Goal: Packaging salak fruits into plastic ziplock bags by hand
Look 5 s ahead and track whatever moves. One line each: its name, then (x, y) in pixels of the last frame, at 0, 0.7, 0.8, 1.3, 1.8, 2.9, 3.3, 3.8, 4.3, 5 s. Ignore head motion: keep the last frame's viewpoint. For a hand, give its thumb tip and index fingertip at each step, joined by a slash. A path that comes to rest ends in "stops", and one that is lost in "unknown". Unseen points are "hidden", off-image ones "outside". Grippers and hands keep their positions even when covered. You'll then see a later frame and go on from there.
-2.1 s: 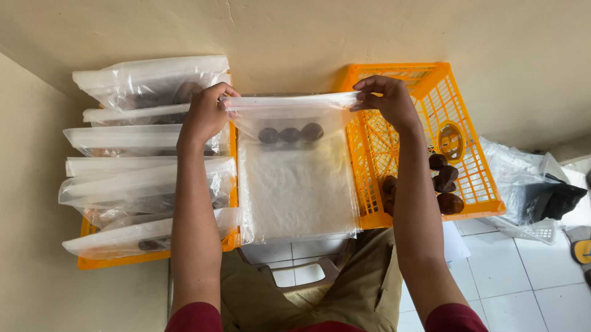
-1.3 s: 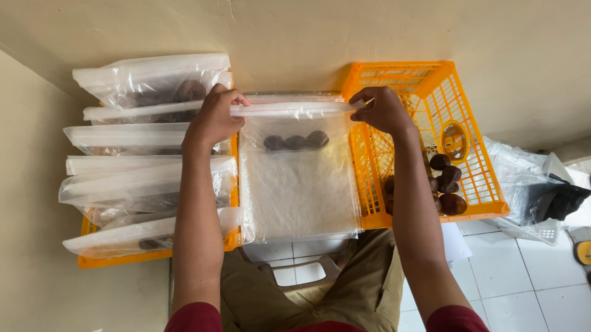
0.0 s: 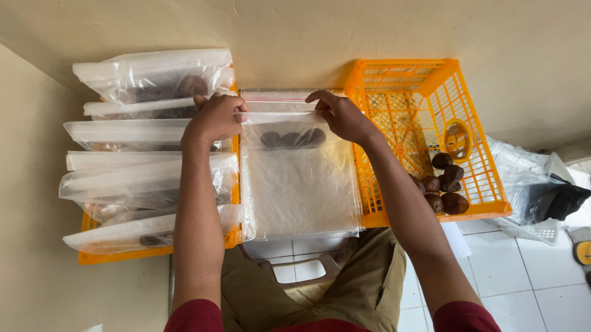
clear ziplock bag with three salak fruits: (292, 132) (292, 132) (292, 129) (289, 119) (295, 125) (301, 136) (303, 139) (309, 129) (284, 122) (155, 105)
left hand: (239, 118)/(246, 120) (235, 117)/(238, 114) (236, 116)/(237, 113) (229, 99)/(224, 85) (260, 94)/(260, 90) (279, 130)/(279, 126) (277, 128)/(280, 126) (278, 117)/(280, 115) (243, 86)/(252, 82) (115, 81)/(130, 77)
right hand: (320, 114)/(308, 102) (323, 106)/(313, 95) (324, 106)/(315, 94) (322, 101)/(315, 89) (319, 109)/(310, 100) (317, 129)/(312, 127) (338, 133)/(333, 129) (342, 114)/(337, 107) (345, 82)/(349, 72) (218, 77)/(223, 75)

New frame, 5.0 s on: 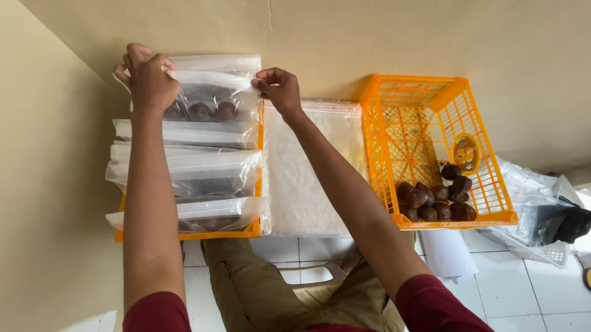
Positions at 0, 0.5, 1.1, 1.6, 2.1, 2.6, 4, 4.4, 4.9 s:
empty clear ziplock bag with red seal: (308, 170) (308, 170) (315, 169) (316, 168) (321, 165) (328, 157) (324, 150) stops
left hand: (161, 80)/(175, 76) (210, 58)/(211, 39) (329, 108)/(332, 102) (312, 112)/(313, 107) (301, 118)/(310, 104) (307, 110)/(309, 107) (306, 108)/(292, 124) (299, 121)/(296, 126) (290, 122)/(297, 120)
right hand: (253, 80)/(257, 78) (292, 77)/(293, 80) (340, 119)/(338, 108) (343, 118)/(343, 115) (357, 118)/(354, 115) (359, 105)/(356, 106) (356, 120)/(352, 123) (353, 111)/(360, 118) (353, 130)/(353, 124)

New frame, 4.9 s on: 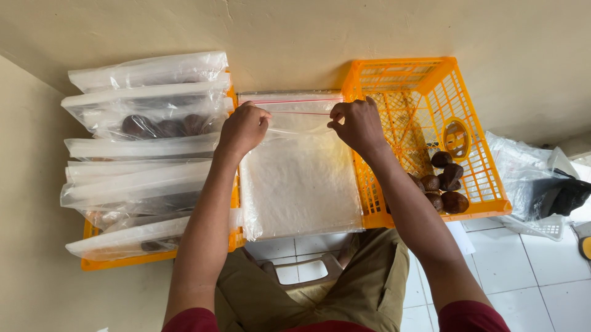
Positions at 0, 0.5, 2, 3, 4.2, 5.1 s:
empty clear ziplock bag with red seal: (299, 150) (299, 146) (299, 135) (300, 131) (303, 121) (302, 119)
left hand: (262, 123)/(271, 120) (255, 132)/(269, 114) (247, 127)/(268, 99) (243, 117)/(258, 99) (248, 106)/(258, 93) (252, 110)/(250, 86)
right hand: (333, 125)/(333, 118) (333, 133)/(330, 110) (358, 104)/(346, 94) (363, 106)/(349, 87) (361, 94)/(352, 88) (354, 100)/(353, 84)

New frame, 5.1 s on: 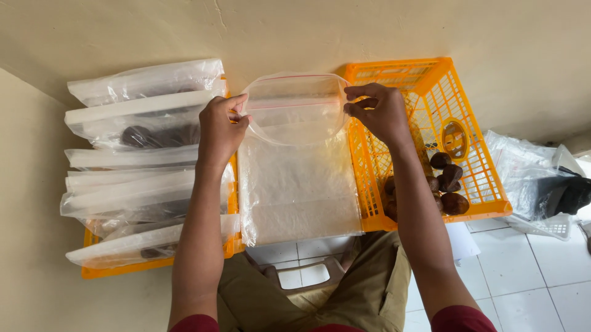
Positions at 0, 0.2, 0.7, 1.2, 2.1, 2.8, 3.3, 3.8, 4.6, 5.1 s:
left hand: (247, 118)/(245, 95) (254, 124)/(248, 96) (248, 126)/(249, 94) (242, 124)/(245, 92) (228, 105)/(223, 83) (239, 112)/(240, 105) (225, 115)/(224, 105) (232, 110)/(224, 92) (231, 108)/(248, 107) (240, 110)/(237, 97)
right hand: (348, 106)/(347, 90) (348, 111)/(344, 91) (341, 122)/(338, 91) (355, 115)/(349, 87) (372, 100)/(355, 79) (374, 93)/(362, 102) (368, 95)/(352, 91) (366, 95)/(353, 82) (377, 92)/(357, 85) (355, 102)/(348, 84)

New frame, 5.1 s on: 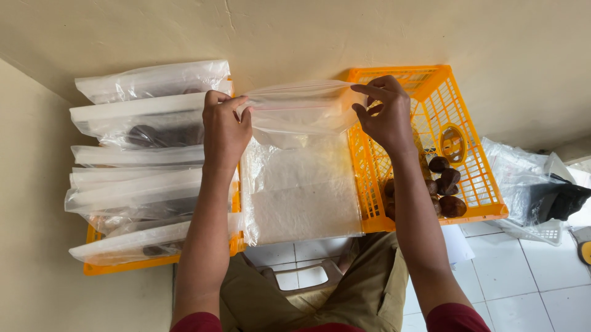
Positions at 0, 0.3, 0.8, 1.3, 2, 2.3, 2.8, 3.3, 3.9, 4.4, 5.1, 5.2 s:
empty clear ziplock bag with red seal: (299, 119) (300, 118) (300, 116) (300, 116) (304, 117) (305, 112) (306, 102) (300, 104) (309, 100) stops
left hand: (246, 110)/(244, 97) (246, 120)/(243, 101) (248, 122)/(247, 98) (248, 124)/(246, 97) (240, 113)/(229, 89) (233, 111)/(232, 82) (249, 122)/(245, 83) (237, 103)/(234, 92) (241, 109)/(250, 89) (250, 103)/(259, 104) (249, 116)/(253, 96) (247, 113)/(259, 98)
right hand: (359, 104)/(353, 86) (364, 110)/(353, 90) (362, 111)/(355, 89) (361, 115)/(355, 88) (383, 103)/(389, 79) (387, 103)/(376, 75) (372, 96)/(372, 76) (363, 110)/(358, 89) (386, 88)/(371, 97) (378, 88)/(374, 75) (360, 102)/(365, 75) (359, 99)/(365, 73)

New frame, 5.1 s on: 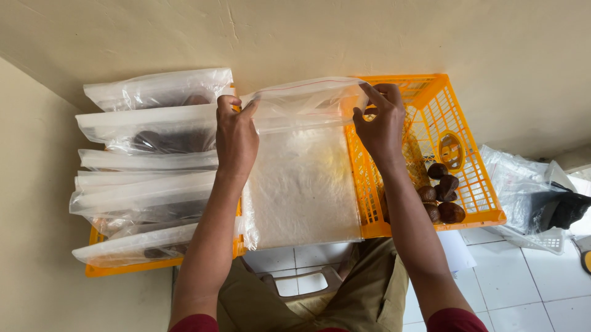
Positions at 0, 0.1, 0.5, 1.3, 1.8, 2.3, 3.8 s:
left hand: (250, 122)/(255, 103) (248, 119)/(260, 104) (252, 123)/(250, 98) (250, 120)/(233, 102) (230, 118)/(223, 89) (249, 117)/(242, 96) (246, 109)/(257, 105)
right hand: (358, 110)/(363, 84) (357, 106)/(362, 81) (359, 109)/(360, 85) (384, 107)/(405, 99) (395, 110)/(394, 87) (361, 114)/(358, 95) (369, 99)/(363, 89)

